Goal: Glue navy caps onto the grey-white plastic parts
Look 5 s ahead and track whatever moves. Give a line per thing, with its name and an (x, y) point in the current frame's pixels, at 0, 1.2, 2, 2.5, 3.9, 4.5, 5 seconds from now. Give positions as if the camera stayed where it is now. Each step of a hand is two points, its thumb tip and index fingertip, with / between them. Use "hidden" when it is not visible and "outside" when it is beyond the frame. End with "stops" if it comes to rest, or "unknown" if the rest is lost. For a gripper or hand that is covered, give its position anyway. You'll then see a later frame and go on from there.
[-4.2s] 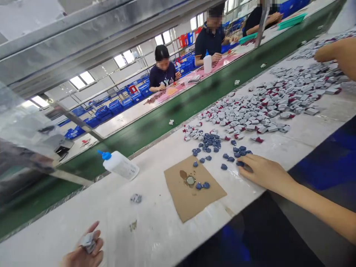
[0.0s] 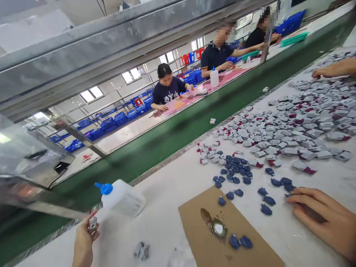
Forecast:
grey-white plastic part: (92, 224) outside outside outside hidden hidden hidden
grey-white plastic part: (212, 121) (212, 121) (212, 121) (212, 121) (212, 121) (164, 152) outside
navy cap: (289, 196) (220, 224) outside outside hidden hidden hidden
navy cap: hidden hidden hidden hidden (260, 205) (260, 205) (261, 194)
left hand: (94, 213)/(100, 211) outside outside outside (171, 208)/(163, 193) (167, 149)/(164, 147) outside/(194, 247)

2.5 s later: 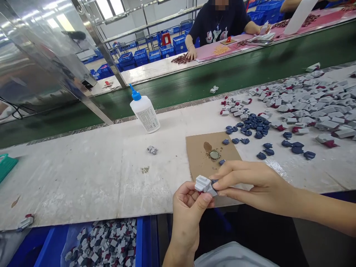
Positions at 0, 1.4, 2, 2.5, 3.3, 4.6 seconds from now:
grey-white plastic part: (214, 89) (214, 89) (187, 89) (201, 153) (187, 165) (202, 170)
navy cap: hidden (262, 142) (262, 142) (270, 135) (232, 148) (211, 159)
left hand: (213, 191)/(207, 189) (183, 127)/(180, 115) (191, 89)/(187, 87) (196, 156)/(193, 151) (183, 168)/(182, 160) (210, 174)/(202, 173)

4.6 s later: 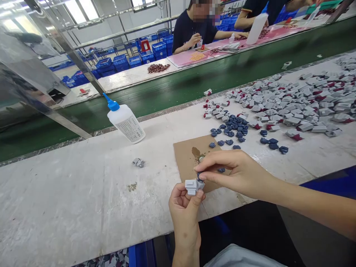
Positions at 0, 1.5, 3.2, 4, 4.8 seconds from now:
grey-white plastic part: (208, 93) (208, 93) (180, 194) (186, 188) (196, 200)
navy cap: hidden (266, 138) (222, 153) (203, 161) (207, 196)
left hand: (202, 188)/(194, 186) (177, 127)/(168, 115) (186, 195)/(173, 188) (191, 190)/(186, 184) (202, 203)/(194, 200)
right hand: (201, 176)/(196, 173) (269, 143)/(270, 139) (225, 157)/(215, 153) (207, 162)/(200, 159) (211, 197)/(211, 201)

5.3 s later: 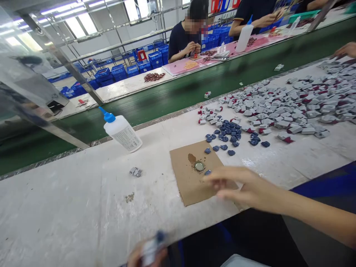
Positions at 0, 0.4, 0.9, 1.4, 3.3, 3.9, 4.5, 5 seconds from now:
grey-white plastic part: (207, 94) (207, 94) (199, 92) (189, 134) hidden hidden hidden hidden
grey-white plastic part: hidden hidden hidden hidden hidden (190, 120) (173, 177) (182, 181)
navy cap: (231, 153) (231, 153) (236, 141) (230, 152) hidden hidden hidden hidden
navy cap: hidden hidden hidden hidden hidden (231, 145) (196, 164) (197, 167)
right hand: (219, 190)/(209, 179) (231, 154)/(229, 148) (242, 142)/(235, 146) (234, 154)/(226, 150) (229, 146)/(225, 147) (230, 147)/(224, 139) (200, 163)/(196, 163) (203, 166)/(195, 167)

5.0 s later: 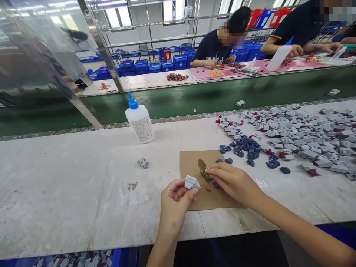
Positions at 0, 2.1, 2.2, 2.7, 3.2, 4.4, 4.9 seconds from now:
grey-white plastic part: (240, 102) (240, 102) (240, 102) (198, 108) (181, 136) (198, 197) hidden
navy cap: hidden (232, 160) (233, 159) (233, 143) (223, 169) (219, 197) hidden
right hand: (215, 174)/(206, 173) (232, 162)/(229, 161) (233, 159)/(233, 162) (241, 151)/(233, 144) (231, 168)/(221, 165) (219, 202)/(213, 200) (241, 182)/(230, 173)

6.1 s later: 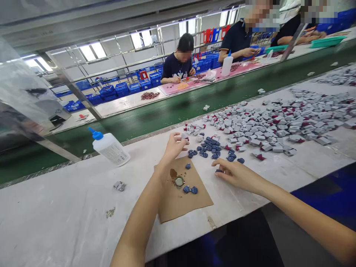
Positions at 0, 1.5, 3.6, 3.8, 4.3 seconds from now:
grey-white plastic part: (184, 137) (149, 197) hidden hidden hidden
grey-white plastic part: (206, 108) (206, 108) (206, 108) (206, 108) (156, 127)
navy cap: (219, 171) (177, 179) hidden hidden hidden
left hand: (187, 139)/(184, 133) (151, 199)/(149, 193) unknown
right hand: (218, 172)/(214, 169) (183, 178)/(177, 179) (217, 154)/(217, 152) (216, 156)/(216, 152) (222, 160)/(214, 158)

